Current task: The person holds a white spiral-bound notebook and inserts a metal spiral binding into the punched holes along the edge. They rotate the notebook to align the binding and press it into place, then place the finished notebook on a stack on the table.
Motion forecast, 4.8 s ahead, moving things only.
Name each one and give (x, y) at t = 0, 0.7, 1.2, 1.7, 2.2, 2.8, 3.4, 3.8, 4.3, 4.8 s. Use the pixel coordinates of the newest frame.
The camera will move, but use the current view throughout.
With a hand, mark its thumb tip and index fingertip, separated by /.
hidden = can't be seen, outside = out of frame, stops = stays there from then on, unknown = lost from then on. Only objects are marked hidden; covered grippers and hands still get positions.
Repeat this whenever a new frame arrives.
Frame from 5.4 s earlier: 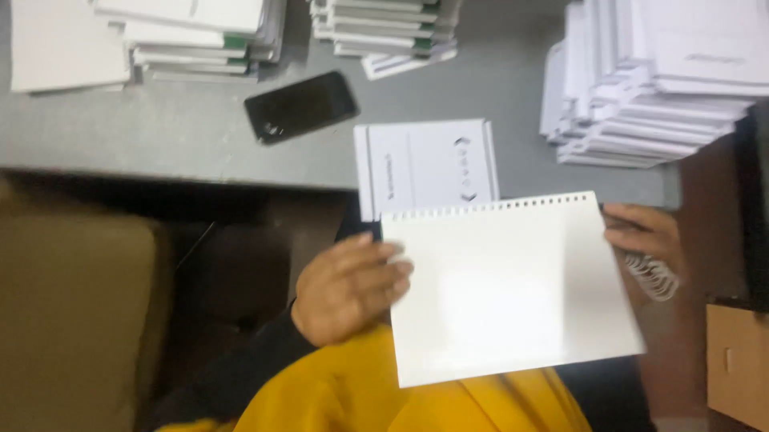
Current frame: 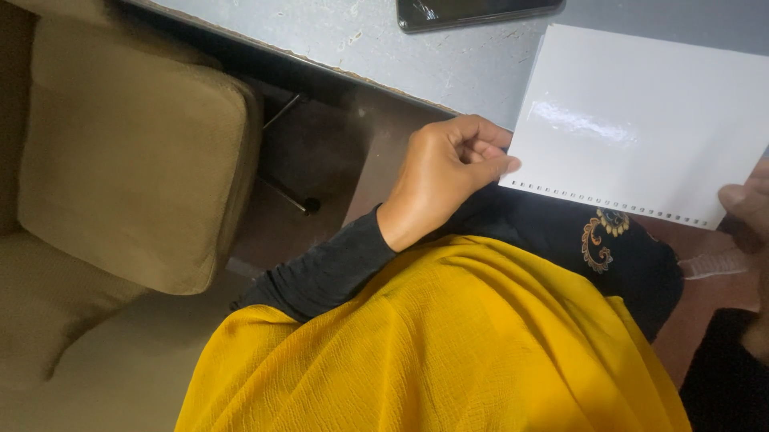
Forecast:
white wire spiral binding: (714, 264) (716, 264) (723, 266) (676, 267) (618, 268) (601, 284) (609, 247) (594, 226) (591, 220) (590, 218)
left hand: (516, 163)/(510, 149) (512, 163)/(505, 145) (512, 162)/(505, 146) (513, 165)/(507, 146) (566, 263)/(571, 231) (560, 280)/(563, 256) (476, 178)/(470, 158) (510, 164)/(519, 157) (516, 172)/(526, 156) (525, 200)/(526, 158)
right hand: (731, 193)/(748, 184) (713, 184)/(712, 197) (713, 187)/(718, 174) outside/(731, 229) (594, 270)/(611, 253) (555, 289)/(580, 252) (592, 257)/(596, 234) (568, 228)/(583, 213) (559, 216)/(570, 204) (555, 213)/(568, 198)

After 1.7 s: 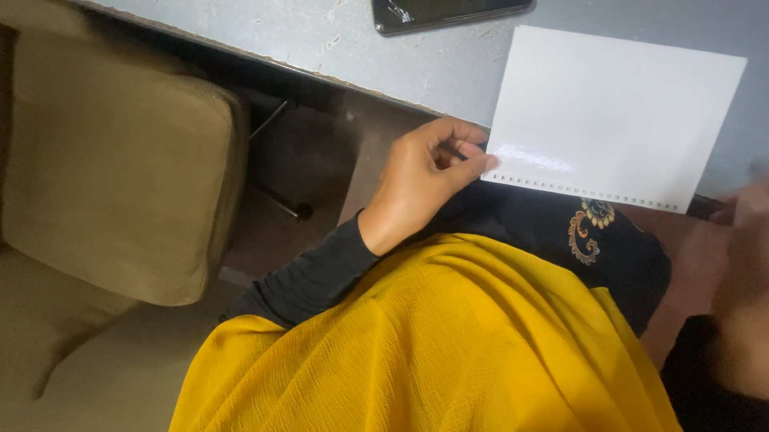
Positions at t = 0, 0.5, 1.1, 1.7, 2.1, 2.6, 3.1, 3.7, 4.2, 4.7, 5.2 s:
white wire spiral binding: (656, 255) (598, 258) (581, 274) (588, 238) (573, 218) (570, 212) (570, 210) (575, 209) (575, 211) (565, 216) (565, 214)
left hand: (492, 162)/(486, 143) (544, 253)/(547, 222) (541, 271)/(542, 247) (456, 175)/(451, 156) (490, 160)/(499, 154) (496, 168)/(506, 152) (506, 195)/(506, 154) (508, 191)/(502, 160) (507, 188)/(496, 158) (509, 191)/(504, 164) (509, 191)/(502, 164)
right hand: (746, 184)/(709, 217) (575, 261)/(591, 244) (539, 281)/(562, 243) (572, 247)/(575, 225) (548, 221)/(562, 205) (539, 209)/(550, 198) (536, 207)/(548, 192) (540, 204)/(571, 200) (537, 200)/(561, 200) (528, 203)/(537, 199) (531, 198)/(542, 200)

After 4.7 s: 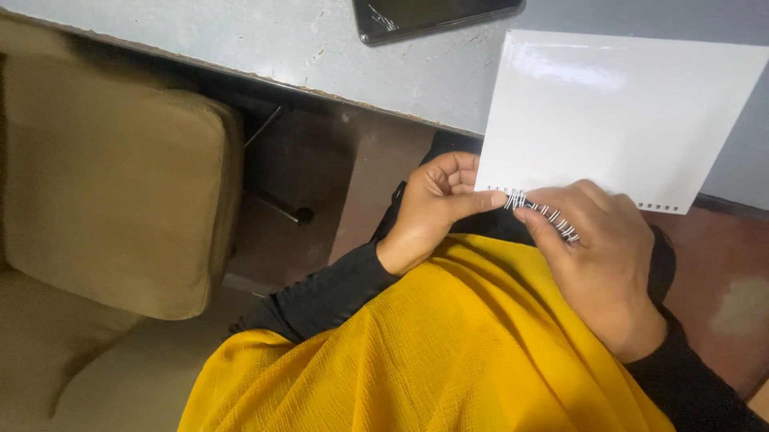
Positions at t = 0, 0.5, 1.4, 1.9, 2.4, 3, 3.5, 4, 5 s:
left hand: (501, 199)/(495, 170) (501, 199)/(492, 170) (514, 199)/(501, 179) (518, 198)/(514, 170) (527, 200)/(512, 182) (526, 197)/(508, 187) (525, 197)/(513, 176) (530, 202)/(515, 169) (534, 209)/(526, 169)
right hand: (521, 210)/(531, 206) (524, 205)/(535, 207) (531, 212)/(553, 201) (531, 203)/(551, 209) (528, 215)/(564, 207) (540, 205)/(544, 206) (538, 204)/(560, 206) (541, 200)/(544, 204) (546, 209)/(551, 199)

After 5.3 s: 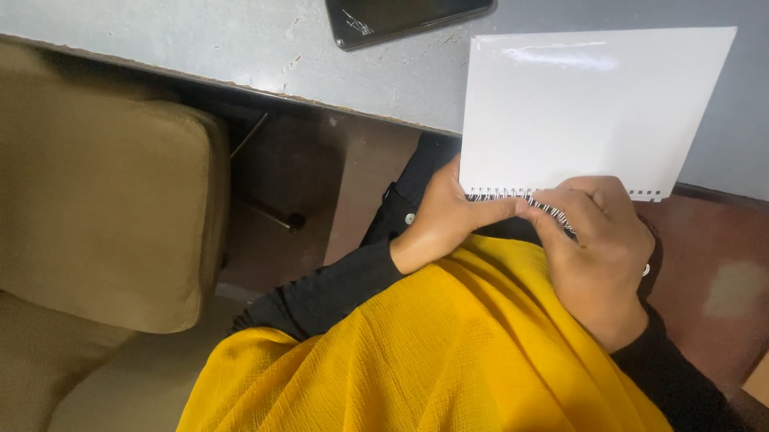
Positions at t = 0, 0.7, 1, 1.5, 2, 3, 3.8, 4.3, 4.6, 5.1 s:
white wire spiral binding: (552, 212) (557, 212) (553, 213) (556, 215) (557, 206) (558, 212) (556, 209) (554, 205) (554, 210) (563, 200)
left hand: (523, 204)/(508, 168) (516, 195)/(498, 167) (515, 195)/(500, 165) (524, 201)/(505, 170) (520, 194)/(492, 172) (526, 196)/(491, 153) (528, 205)/(491, 151) (524, 194)/(478, 150) (521, 193)/(480, 147) (529, 198)/(471, 149)
right hand: (532, 197)/(540, 196) (531, 201)/(549, 200) (532, 201)/(533, 201) (527, 199)/(543, 209) (544, 204)/(563, 214) (536, 201)/(540, 207) (545, 203)/(546, 201) (543, 212)/(591, 202) (577, 237)/(618, 220) (557, 205)/(557, 209)

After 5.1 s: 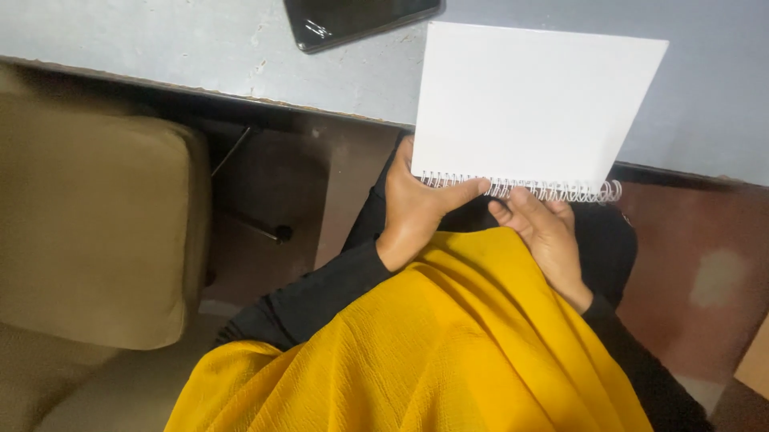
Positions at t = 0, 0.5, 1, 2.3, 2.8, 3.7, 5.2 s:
white wire spiral binding: (520, 188) (513, 193) (510, 192) (503, 190) (502, 191) (497, 187) (488, 184)
left hand: (486, 186)/(432, 144) (486, 209)/(462, 183) (493, 193)/(481, 168) (503, 192)/(487, 170) (520, 199)/(507, 183) (542, 178)/(514, 187) (528, 186)/(505, 176)
right hand: (516, 194)/(518, 198) (505, 202)/(519, 183) (515, 204)/(525, 183) (524, 199)/(532, 182) (527, 205)/(532, 193) (545, 198)/(558, 178) (573, 204)/(566, 180)

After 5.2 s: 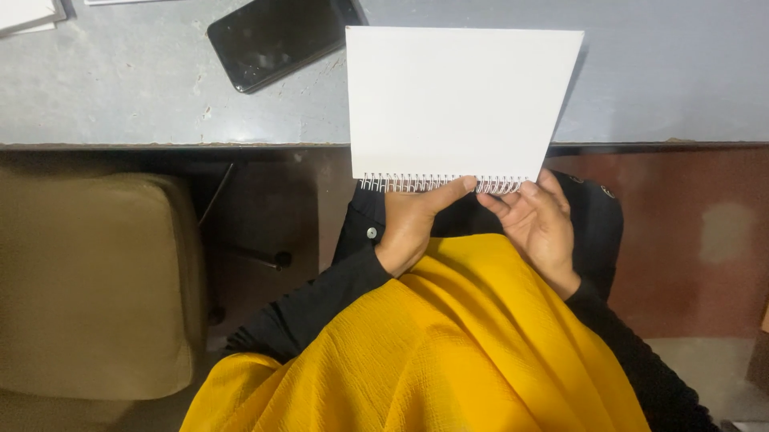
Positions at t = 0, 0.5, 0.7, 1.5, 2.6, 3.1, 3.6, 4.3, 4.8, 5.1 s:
white hole-punched notebook: (457, 106) (457, 106) (458, 104) (464, 104) (492, 102) (499, 110) (496, 115) (468, 114) (448, 120) (441, 114)
white wire spiral binding: (442, 184) (441, 184) (441, 184) (448, 180) (481, 180) (484, 185) (471, 189) (450, 187) (437, 189) (430, 185)
left hand: (475, 180)/(456, 173) (460, 185)/(443, 170) (461, 186)/(442, 165) (446, 179)/(426, 164) (419, 184)/(410, 168) (415, 186)/(413, 171) (411, 182)/(405, 165) (438, 192)/(417, 174) (461, 186)/(438, 181) (457, 187)/(438, 191)
right hand: (528, 188)/(518, 166) (499, 191)/(505, 157) (486, 181)/(498, 155) (462, 178)/(486, 147) (455, 185)/(470, 165) (450, 189)/(463, 176) (459, 191)/(467, 171) (457, 186)/(461, 168) (470, 189)/(471, 174) (478, 182)/(484, 168)

